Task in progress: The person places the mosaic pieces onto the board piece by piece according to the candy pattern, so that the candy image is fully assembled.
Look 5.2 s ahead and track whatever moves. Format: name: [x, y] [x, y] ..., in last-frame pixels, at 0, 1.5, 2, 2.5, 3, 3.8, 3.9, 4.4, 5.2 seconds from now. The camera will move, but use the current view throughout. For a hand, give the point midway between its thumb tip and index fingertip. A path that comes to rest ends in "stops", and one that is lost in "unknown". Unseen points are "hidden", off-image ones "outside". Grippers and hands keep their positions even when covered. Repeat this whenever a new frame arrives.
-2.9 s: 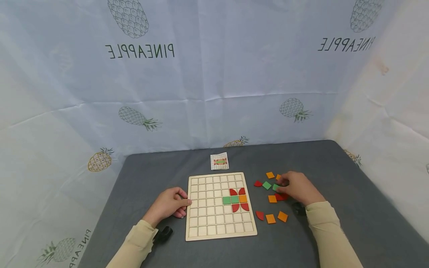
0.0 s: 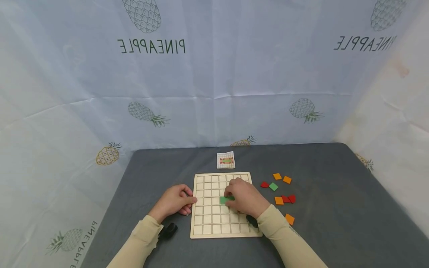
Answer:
green square tile: [273, 186] [274, 186] [275, 187] [263, 188] [229, 193] [216, 200] stops
right hand: [225, 204] [277, 192] [278, 191] [266, 193] [231, 197] [216, 205] [216, 205] [216, 205] [252, 188]

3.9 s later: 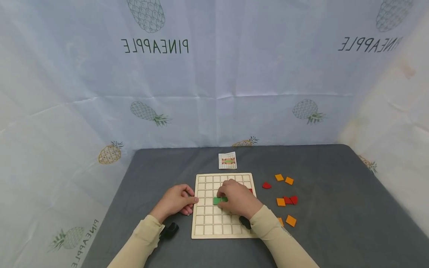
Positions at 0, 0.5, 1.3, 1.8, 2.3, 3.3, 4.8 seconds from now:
orange square tile: [290, 179] [290, 179] [290, 179] [290, 179] [290, 181] [285, 182] [233, 193]
right hand: [218, 205] [218, 205] [254, 188] [286, 181] [293, 184] [288, 186] [234, 196]

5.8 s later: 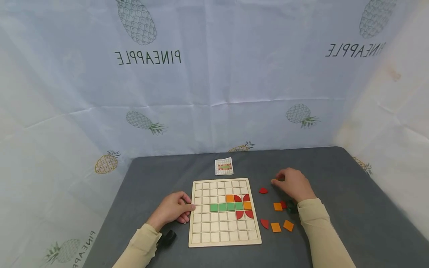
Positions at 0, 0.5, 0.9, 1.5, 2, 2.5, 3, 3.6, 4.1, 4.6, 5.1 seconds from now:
orange square tile: [275, 182] [276, 181] [274, 182] [245, 189] [221, 197] stops
orange square tile: [288, 226] [288, 226] [288, 226] [288, 226] [288, 226] [288, 226] [288, 226] [288, 226] [288, 223] [278, 217] [244, 207]
right hand: [276, 184] [279, 185] [278, 186] [247, 193] [222, 202] [222, 201] [225, 201] [276, 217] [289, 232] [279, 225] [245, 213]

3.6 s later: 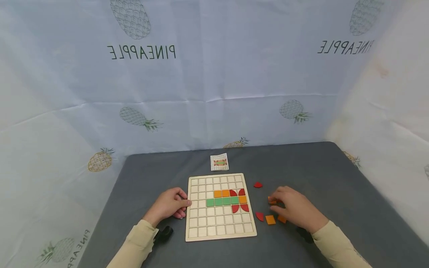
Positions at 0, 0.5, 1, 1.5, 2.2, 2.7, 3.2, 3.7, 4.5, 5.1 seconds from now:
orange square tile: [282, 219] [283, 217] [273, 211] [240, 202] [227, 209] stops
orange square tile: [270, 220] [270, 220] [270, 220] hidden hidden hidden hidden hidden [270, 219] [252, 206]
right hand: [271, 211] [283, 225] [274, 219] [241, 208] [229, 214] [228, 214] [229, 213] [252, 214] [273, 227] [255, 212]

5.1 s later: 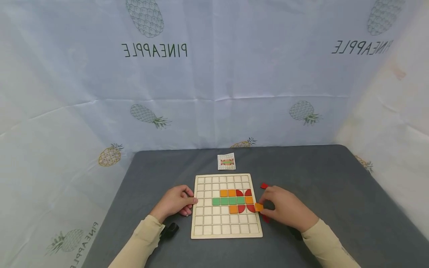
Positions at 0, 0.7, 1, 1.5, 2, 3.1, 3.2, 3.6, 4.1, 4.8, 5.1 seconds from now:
orange square tile: [259, 207] [225, 209] stops
red quarter-circle tile: [292, 199] [292, 199] [292, 199] [292, 199] [292, 199] hidden hidden [292, 198] [287, 195] [284, 190] [283, 190]
right hand: [262, 213] [228, 213] [227, 213] [227, 214] [227, 214] [282, 210] [286, 209] [297, 209] [291, 203] [289, 195] [286, 196]

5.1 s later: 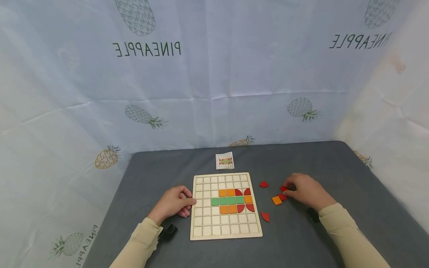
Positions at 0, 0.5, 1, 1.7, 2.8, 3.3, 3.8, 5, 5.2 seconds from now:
red quarter-circle tile: [284, 189] [283, 187] [236, 183] [215, 192] stops
red quarter-circle tile: [264, 185] [264, 185] [264, 185] [264, 185] [264, 185] [264, 185] [264, 185] [238, 191] [226, 197]
right hand: [286, 195] [286, 192] [237, 188] [216, 196] [219, 195] [255, 192] [265, 189] [240, 196] [227, 202]

